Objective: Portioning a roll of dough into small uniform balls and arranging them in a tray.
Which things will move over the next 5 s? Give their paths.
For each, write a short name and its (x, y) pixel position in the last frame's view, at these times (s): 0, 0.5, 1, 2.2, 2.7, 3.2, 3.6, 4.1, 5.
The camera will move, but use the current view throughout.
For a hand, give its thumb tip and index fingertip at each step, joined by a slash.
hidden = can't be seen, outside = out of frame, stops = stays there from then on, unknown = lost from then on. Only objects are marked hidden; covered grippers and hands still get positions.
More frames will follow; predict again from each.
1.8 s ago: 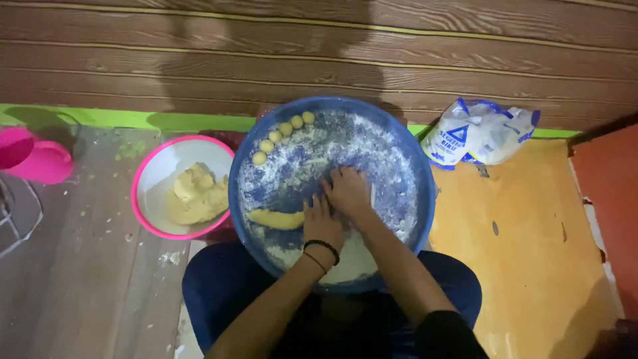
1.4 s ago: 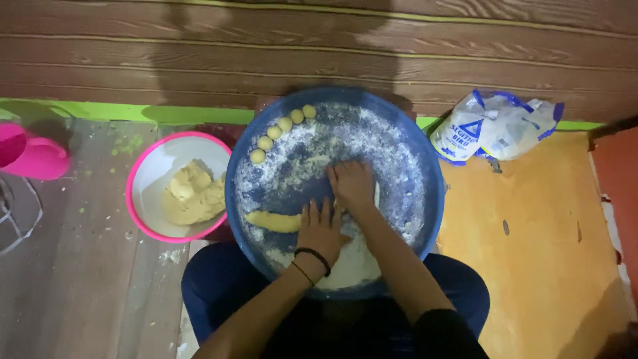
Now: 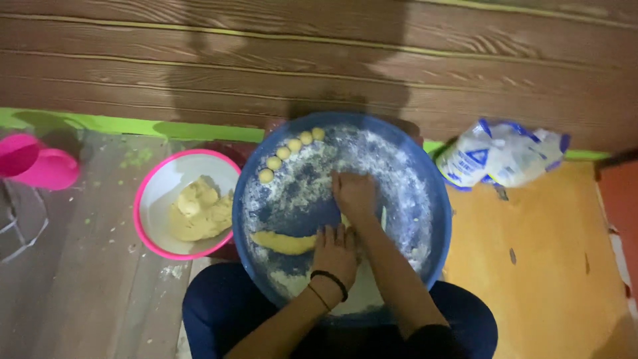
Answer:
left hand: (359, 255)/(349, 229) (361, 256)/(349, 229) (358, 252)/(348, 224) (357, 257)/(345, 228) (347, 251)/(345, 227) (349, 253)/(345, 227) (342, 246)/(345, 219) (344, 246)/(346, 222) (360, 251)/(356, 227)
right hand: (335, 172)/(341, 191) (338, 208)/(348, 210) (355, 204)/(354, 201) (353, 214)/(350, 203) (352, 237)/(346, 216) (347, 226)/(345, 216) (354, 235)/(342, 218) (355, 242)/(350, 231) (341, 205)/(349, 205)

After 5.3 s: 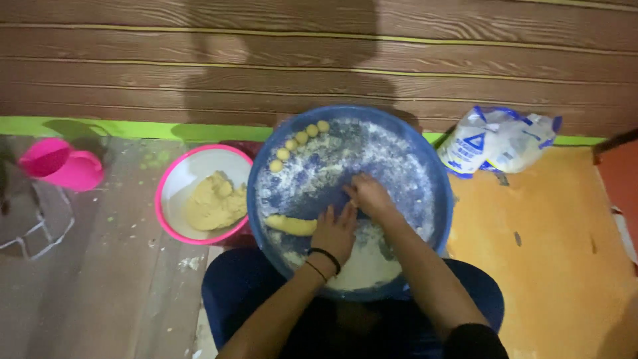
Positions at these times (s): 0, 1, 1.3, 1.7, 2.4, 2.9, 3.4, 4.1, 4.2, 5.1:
small piece of yellow dough: (353, 203) (351, 205) (353, 204) (353, 203) (357, 197) (352, 194) (355, 190) (356, 201) (357, 201) hidden
right hand: (346, 190)/(356, 190) (339, 175)/(351, 177) (343, 174)/(353, 178) (343, 165)/(351, 175) (362, 184)/(367, 181) (352, 186)/(353, 180) (354, 190)/(356, 185) (366, 204)/(362, 199) (363, 185)/(361, 181) (332, 178)/(342, 182)

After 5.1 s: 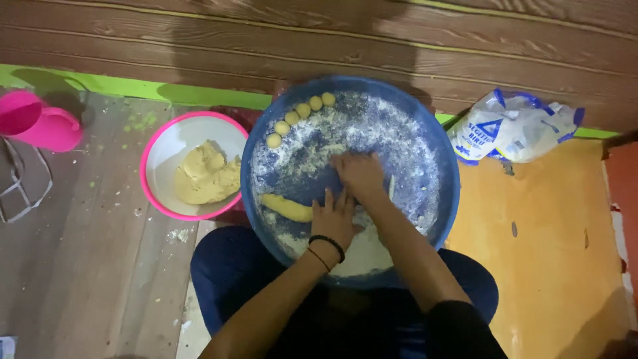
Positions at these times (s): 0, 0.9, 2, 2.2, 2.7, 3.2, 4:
left hand: (364, 225)/(350, 194) (365, 216)/(352, 183) (348, 207)/(352, 179) (345, 208)/(351, 184) (348, 205)/(350, 181) (346, 207)/(350, 192) (355, 223)/(357, 207)
right hand: (333, 160)/(342, 165) (344, 142)/(349, 156) (358, 195)/(357, 187) (365, 202)/(357, 187) (352, 192)/(356, 187) (361, 199)/(360, 196) (353, 177)/(358, 181)

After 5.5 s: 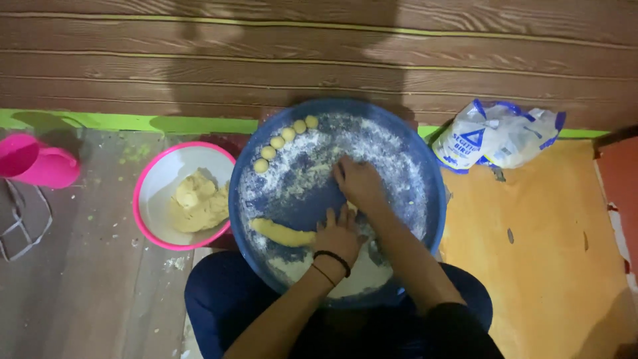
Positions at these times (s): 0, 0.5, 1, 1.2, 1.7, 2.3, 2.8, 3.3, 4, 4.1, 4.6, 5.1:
small piece of yellow dough: (352, 204) (353, 199) (353, 195) (353, 196) (351, 191) (352, 194) (351, 194) (350, 196) (349, 205) (349, 200) (347, 207) (349, 210)
right hand: (336, 167)/(343, 169) (340, 158)/(347, 162) (342, 158)/(348, 160) (344, 156)/(349, 160) (353, 177)/(349, 171) (352, 180)/(350, 173) (358, 202)/(352, 189) (351, 191)/(355, 189) (348, 204)/(350, 201) (351, 204)/(354, 204) (351, 217)/(348, 209) (354, 216)/(353, 208)

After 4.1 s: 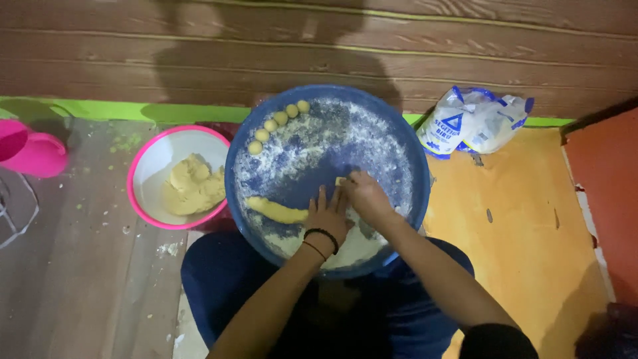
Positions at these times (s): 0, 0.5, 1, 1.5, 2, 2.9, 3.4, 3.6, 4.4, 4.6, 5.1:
right hand: (343, 187)/(346, 186) (343, 199)/(340, 191) (345, 199)/(345, 192) (337, 174)/(338, 168) (324, 167)/(334, 166) (325, 157)/(333, 159) (326, 151)/(337, 159) (329, 149)/(338, 156) (342, 191)/(338, 171) (342, 171)/(340, 163) (330, 192)/(330, 181)

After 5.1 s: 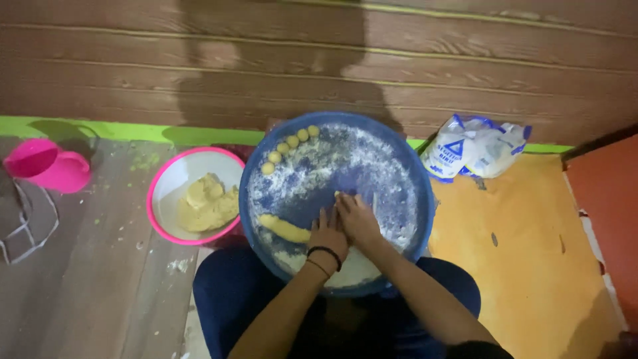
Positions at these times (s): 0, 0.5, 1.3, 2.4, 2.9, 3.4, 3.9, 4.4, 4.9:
small piece of yellow dough: (338, 196) (339, 209) (337, 210) hidden (344, 212) (350, 209) (345, 202) stops
left hand: (347, 237)/(340, 215) (351, 245)/(338, 221) (338, 232)/(334, 215) (354, 240)/(344, 216) (355, 239)/(344, 217) (359, 245)/(347, 220) (358, 244)/(344, 219) stops
right hand: (334, 212)/(334, 202) (339, 202)/(340, 198) (339, 216)/(339, 211) (332, 196)/(344, 197) (333, 185)/(344, 192) (330, 180)/(341, 188) (346, 192)/(345, 190) (347, 195)/(344, 190) (347, 219)/(342, 206)

